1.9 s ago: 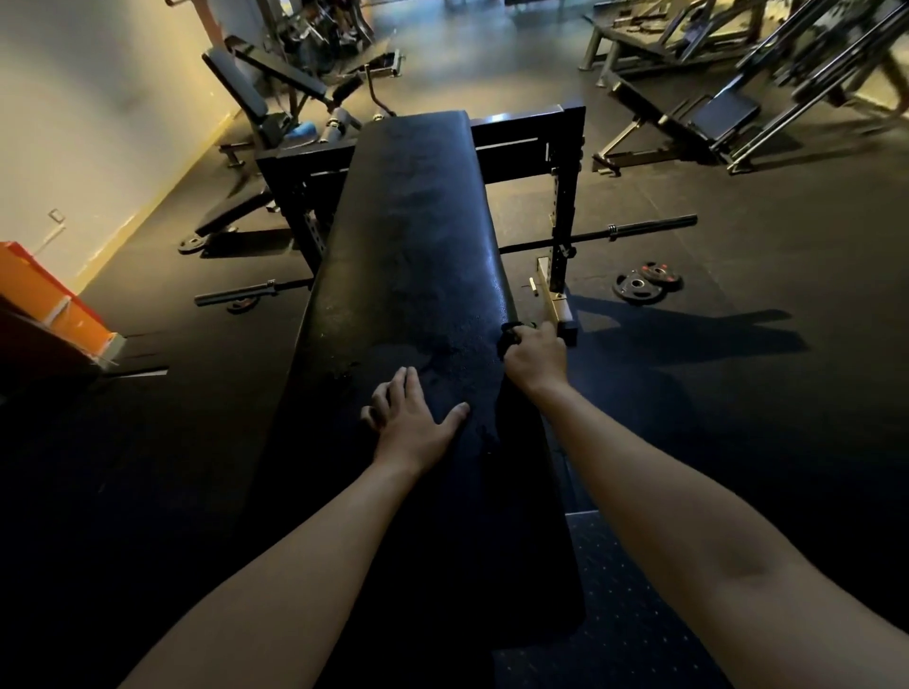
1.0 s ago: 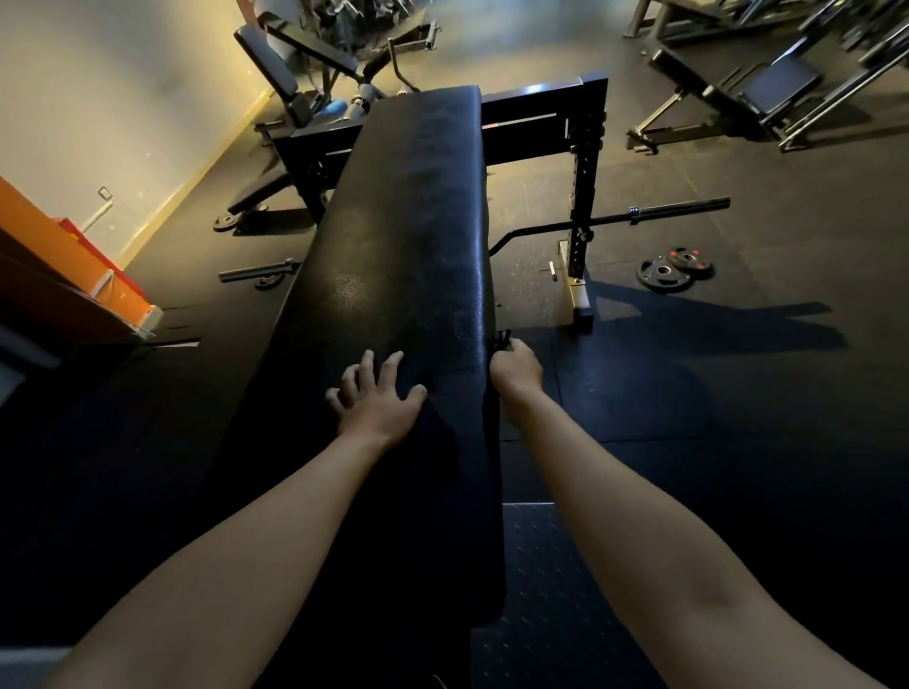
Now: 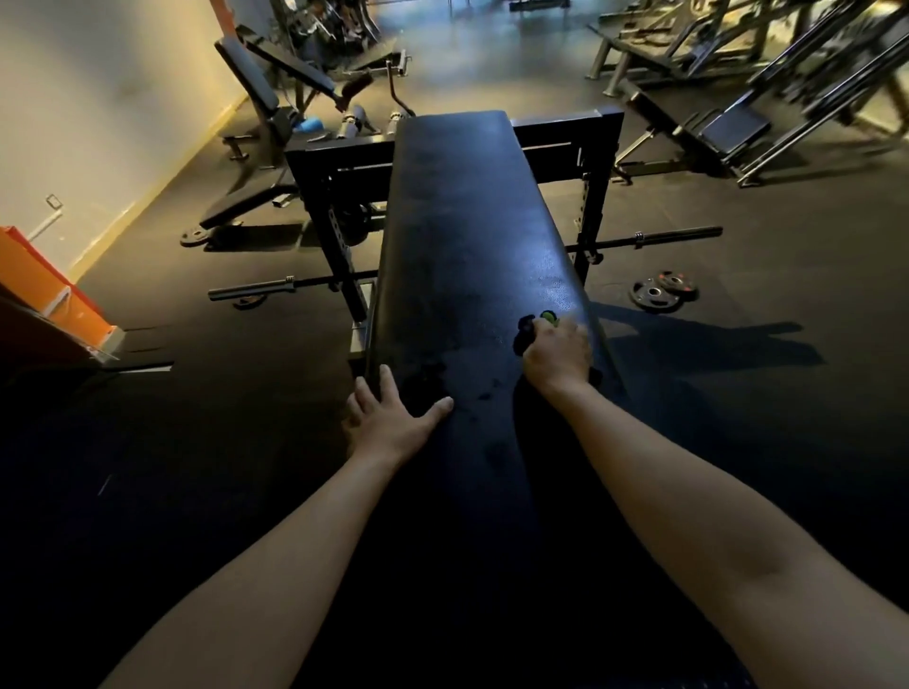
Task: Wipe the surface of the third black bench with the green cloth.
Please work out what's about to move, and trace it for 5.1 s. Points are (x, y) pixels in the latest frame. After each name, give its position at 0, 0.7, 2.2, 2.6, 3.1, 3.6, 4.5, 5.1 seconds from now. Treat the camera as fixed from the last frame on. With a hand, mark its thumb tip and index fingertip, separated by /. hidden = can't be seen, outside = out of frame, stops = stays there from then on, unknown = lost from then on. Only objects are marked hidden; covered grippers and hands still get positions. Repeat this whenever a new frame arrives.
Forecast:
green and black cloth: (535, 328) (509, 339) (504, 364) (465, 342) (380, 382) (396, 313) (418, 330) (363, 388)
left hand: (448, 397)/(379, 366) (435, 404)/(379, 368) (419, 405)/(379, 371) (405, 409)/(354, 386) (387, 419)/(380, 399) (397, 396)/(365, 373) (392, 405)/(361, 383) (390, 423)/(377, 394)
right hand: (542, 343)/(541, 333) (504, 367)/(503, 338) (505, 383)/(499, 360) (476, 361)/(458, 338) (392, 399)/(370, 375) (404, 319)/(387, 301) (425, 337)/(416, 319) (360, 389)/(347, 382)

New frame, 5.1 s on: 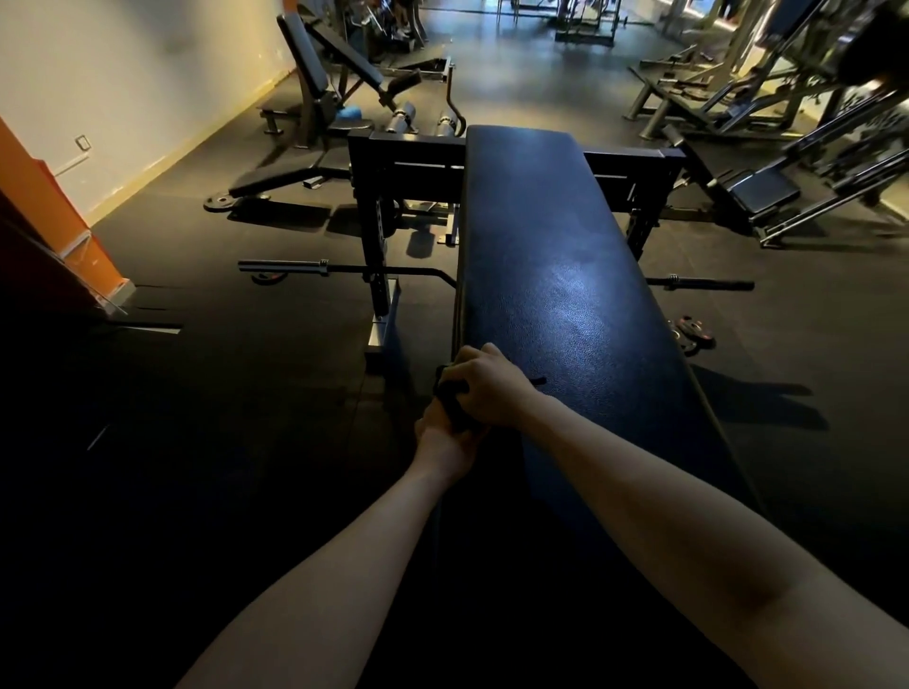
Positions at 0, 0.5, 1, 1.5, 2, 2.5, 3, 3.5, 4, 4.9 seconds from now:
green and black cloth: (453, 388) (488, 335) (490, 395) (590, 406) (635, 421) (742, 462) (724, 413) (732, 427) (771, 510) (822, 586)
left hand: (483, 429)/(466, 397) (494, 407)/(446, 379) (485, 418)/(462, 366) (562, 430)/(541, 380) (588, 438)/(573, 402) (659, 472)/(652, 430) (707, 476)/(704, 438) (729, 488)/(704, 447) (745, 506)/(712, 455) (765, 542)/(719, 475)
right hand: (452, 389)/(435, 380) (486, 343)/(472, 331) (488, 405)/(474, 387) (589, 431)/(574, 411) (645, 444)/(625, 414) (750, 477)/(735, 449) (726, 425)/(708, 427) (740, 439)/(717, 434) (781, 510)/(754, 545) (816, 593)/(801, 623)

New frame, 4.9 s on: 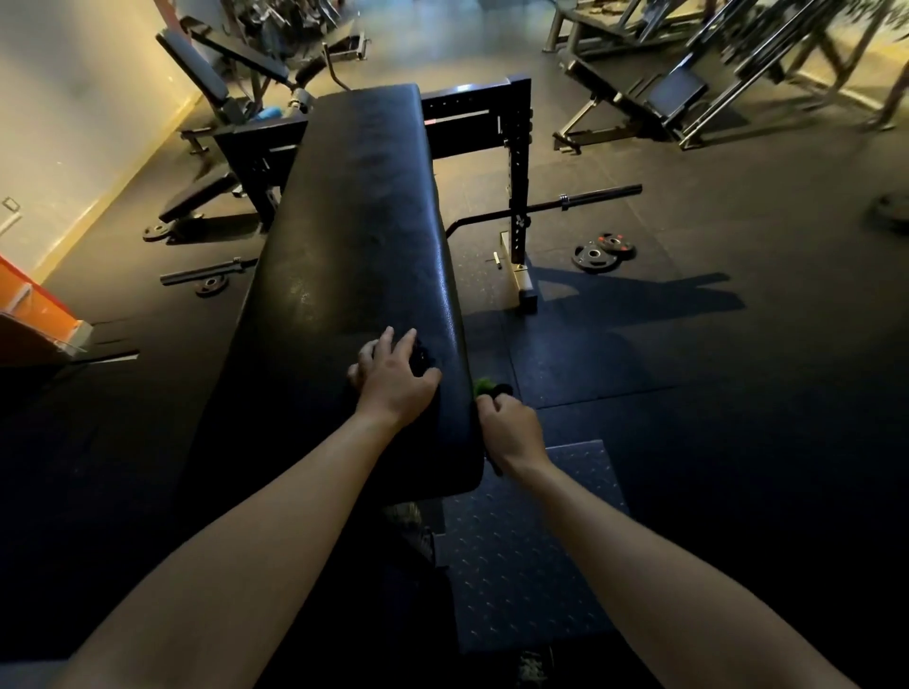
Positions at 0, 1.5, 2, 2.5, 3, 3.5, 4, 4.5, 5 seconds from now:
green and black cloth: (491, 391) (411, 344) (379, 362) (373, 393) (431, 400) (415, 386) (463, 364) (459, 425) (447, 412)
left hand: (434, 366)/(411, 328) (390, 413)/(333, 367) (387, 413)/(336, 367) (366, 430)/(339, 366) (372, 431)/(360, 378) (370, 429)/(347, 382) (378, 432)/(365, 395) (382, 432)/(366, 394) (386, 444)/(367, 398)
right hand: (483, 396)/(481, 422) (422, 347)/(412, 335) (396, 378)/(377, 361) (383, 401)/(373, 384) (443, 411)/(435, 400) (422, 391)/(410, 378) (480, 382)/(472, 357) (466, 441)/(463, 422) (447, 432)/(444, 412)

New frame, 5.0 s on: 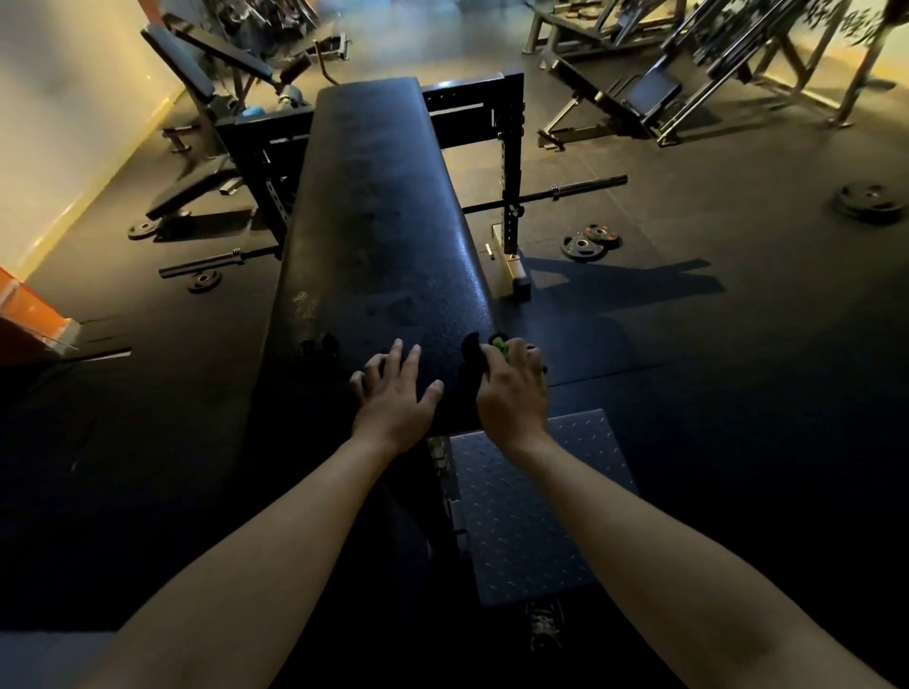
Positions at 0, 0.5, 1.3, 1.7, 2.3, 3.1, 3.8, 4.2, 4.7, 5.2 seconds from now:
green and black cloth: (489, 351) (470, 374) (522, 361) (492, 316) (465, 339) (444, 349) (426, 350) (359, 385) (366, 395) (447, 382)
left hand: (437, 379)/(413, 343) (425, 393)/(413, 356) (434, 390)/(416, 360) (430, 393)/(414, 359) (418, 410)/(395, 366) (353, 431)/(347, 384) (357, 432)/(347, 386) (355, 436)/(341, 389) (353, 434)/(338, 384) (358, 431)/(346, 385)
right hand: (490, 366)/(485, 352) (477, 413)/(459, 371) (525, 388)/(515, 369) (478, 337)/(474, 311) (482, 343)/(472, 324) (444, 372)/(448, 347) (404, 367)/(429, 346) (361, 401)/(356, 390) (357, 414)/(358, 394) (465, 402)/(454, 374)

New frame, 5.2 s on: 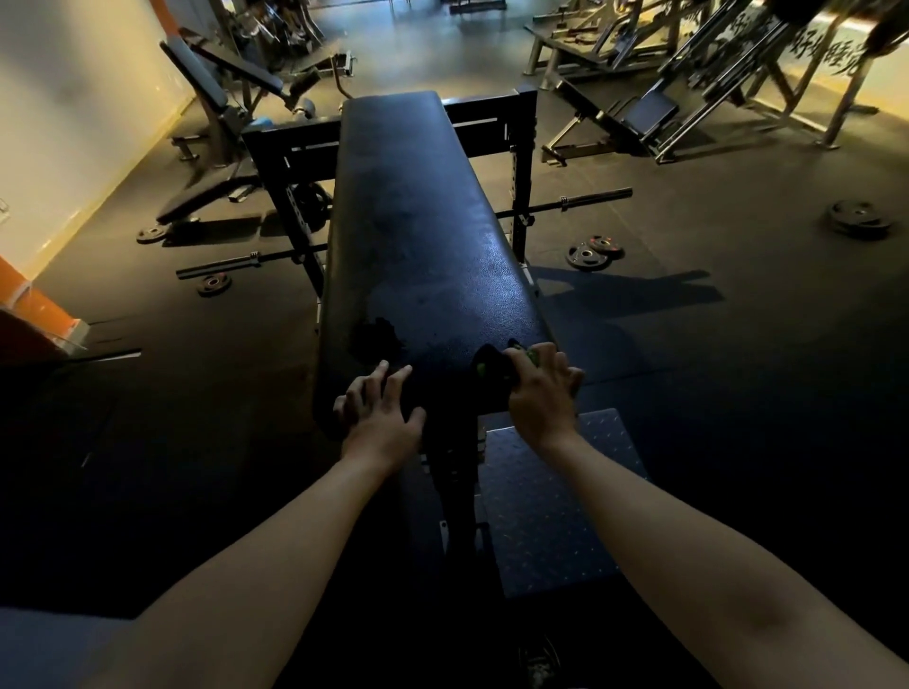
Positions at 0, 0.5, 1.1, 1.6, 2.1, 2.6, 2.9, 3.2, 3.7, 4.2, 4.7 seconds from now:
green and black cloth: (501, 364) (499, 338) (468, 306) (381, 342) (439, 315) (445, 321) (404, 353) (398, 350) (345, 393) (387, 368) (430, 345)
left hand: (420, 407)/(407, 365) (420, 401)/(406, 367) (388, 362)/(361, 344) (381, 364)/(357, 343) (389, 372)/(356, 343) (378, 392)/(352, 351) (374, 397)/(353, 350) (364, 403)/(349, 353) (341, 425)/(336, 360) (336, 425)/(319, 366) (328, 422)/(317, 369)
right hand: (520, 381)/(507, 357) (503, 348)/(487, 330) (478, 309)/(472, 296) (392, 336)/(380, 324) (449, 331)/(441, 317) (441, 329)/(445, 324) (400, 364)/(404, 363) (409, 367)/(409, 354) (343, 400)/(348, 399) (385, 392)/(382, 383) (429, 352)/(433, 346)

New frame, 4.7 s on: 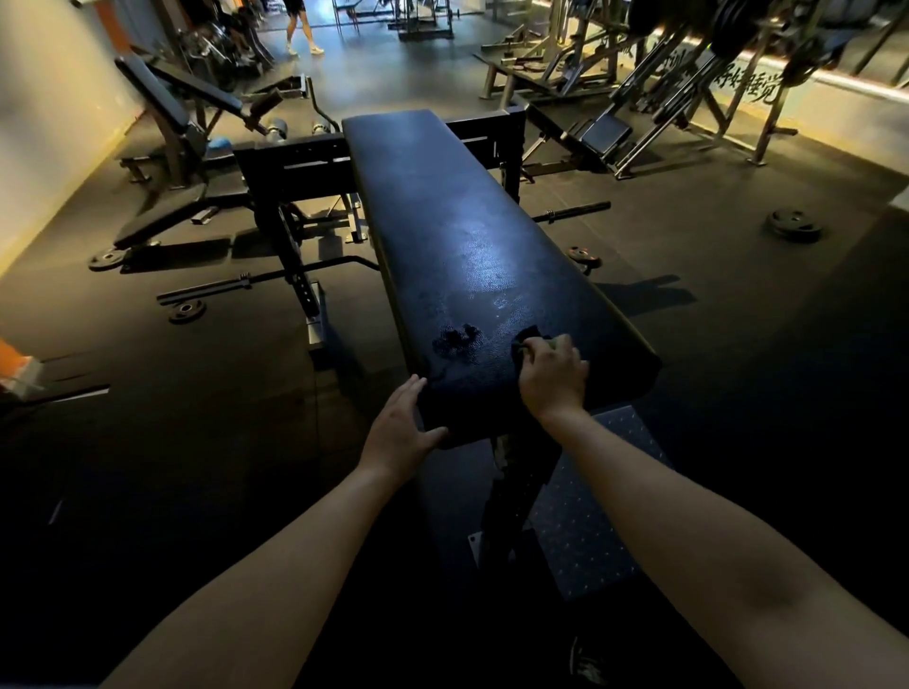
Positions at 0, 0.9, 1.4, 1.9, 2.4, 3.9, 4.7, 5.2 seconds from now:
green and black cloth: (530, 345) (435, 356) (475, 313) (504, 291) (420, 323) (495, 281) (450, 289) (438, 270)
left hand: (443, 429)/(420, 377) (423, 367)/(407, 349) (425, 349)/(409, 331) (421, 338)/(408, 323) (421, 332)/(412, 314) (437, 325)/(422, 297) (437, 327)/(416, 295) (436, 327)/(389, 303)
right hand: (532, 352)/(530, 346) (449, 358)/(441, 353) (487, 318)/(481, 314) (514, 296)/(514, 288) (436, 322)/(427, 316) (505, 298)/(502, 282) (461, 305)/(449, 293) (439, 274)/(434, 271)

